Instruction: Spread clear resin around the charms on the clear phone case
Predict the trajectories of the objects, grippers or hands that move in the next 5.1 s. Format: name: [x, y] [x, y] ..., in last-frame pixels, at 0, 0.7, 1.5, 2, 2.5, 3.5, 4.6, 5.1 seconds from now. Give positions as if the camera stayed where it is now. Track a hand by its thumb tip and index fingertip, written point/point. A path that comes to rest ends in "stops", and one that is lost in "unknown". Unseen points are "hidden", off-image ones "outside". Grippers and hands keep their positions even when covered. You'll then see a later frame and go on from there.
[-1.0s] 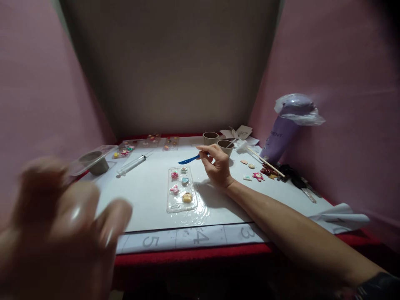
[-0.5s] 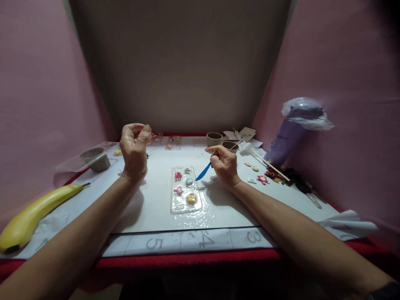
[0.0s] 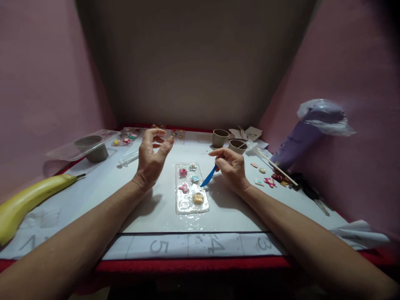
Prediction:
blue plastic spatula: [211, 175] [206, 178] [204, 176] [208, 166] [208, 168] [207, 173] stops
right hand: [218, 160]/[210, 156] [215, 163]/[206, 159] [213, 160]/[207, 157] [222, 155]/[217, 148] [221, 158]/[214, 152] [218, 161]/[209, 159] [217, 164]/[207, 162] [217, 163]/[207, 162]

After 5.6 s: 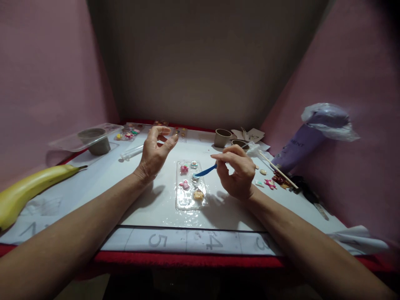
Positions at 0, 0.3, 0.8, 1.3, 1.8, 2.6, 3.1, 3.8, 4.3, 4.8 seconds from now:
blue plastic spatula: [208, 170] [208, 171] [210, 171] [210, 171] [212, 171] [211, 162] [210, 163] [205, 165] [208, 156] [207, 157]
right hand: [221, 160]/[210, 160] [220, 161]/[210, 160] [222, 160]/[211, 160] [223, 160]/[212, 161] [223, 159]/[212, 160] [224, 153]/[216, 150] [222, 155]/[215, 151] [218, 155]/[212, 152] [220, 149]/[215, 146] [219, 150]/[212, 147]

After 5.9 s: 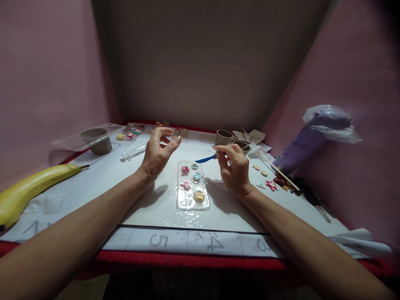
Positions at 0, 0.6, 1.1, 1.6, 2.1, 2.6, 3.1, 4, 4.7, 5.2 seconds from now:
blue plastic spatula: [208, 158] [208, 157] [209, 157] [209, 157] [207, 158] [207, 157] [206, 163] [210, 175] [212, 173] [208, 174]
right hand: [219, 152]/[213, 149] [220, 152]/[213, 149] [219, 151]/[213, 149] [218, 151]/[212, 150] [217, 151]/[211, 150] [220, 151]/[213, 149] [219, 155]/[214, 149] [220, 161]/[212, 158] [221, 159]/[214, 156] [216, 158]/[211, 157]

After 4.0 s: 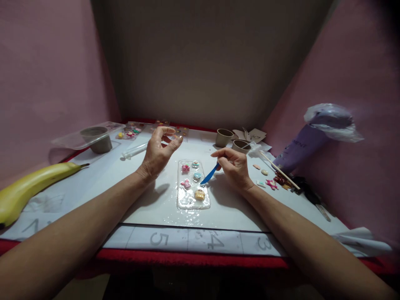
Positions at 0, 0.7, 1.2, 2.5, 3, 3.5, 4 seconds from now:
blue plastic spatula: [211, 173] [212, 172] [208, 172] [208, 169] [203, 158] stops
right hand: [221, 159]/[212, 157] [222, 158]/[214, 155] [216, 157]/[211, 156] [216, 155]/[212, 152] [216, 149]/[213, 142] [215, 153]/[209, 144] [215, 154]/[208, 146]

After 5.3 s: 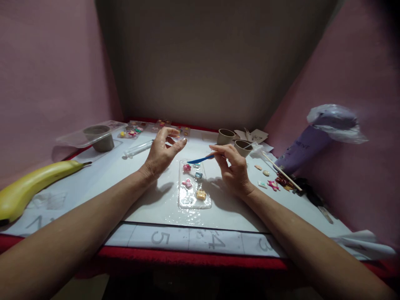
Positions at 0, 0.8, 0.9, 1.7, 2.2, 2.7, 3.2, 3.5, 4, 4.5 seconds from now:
left hand: [187, 140]/[180, 134] [188, 140]/[179, 135] [188, 140]/[179, 135] [188, 141]/[180, 136] [189, 142]/[181, 137] [191, 144]/[183, 139] [193, 148]/[186, 142] stops

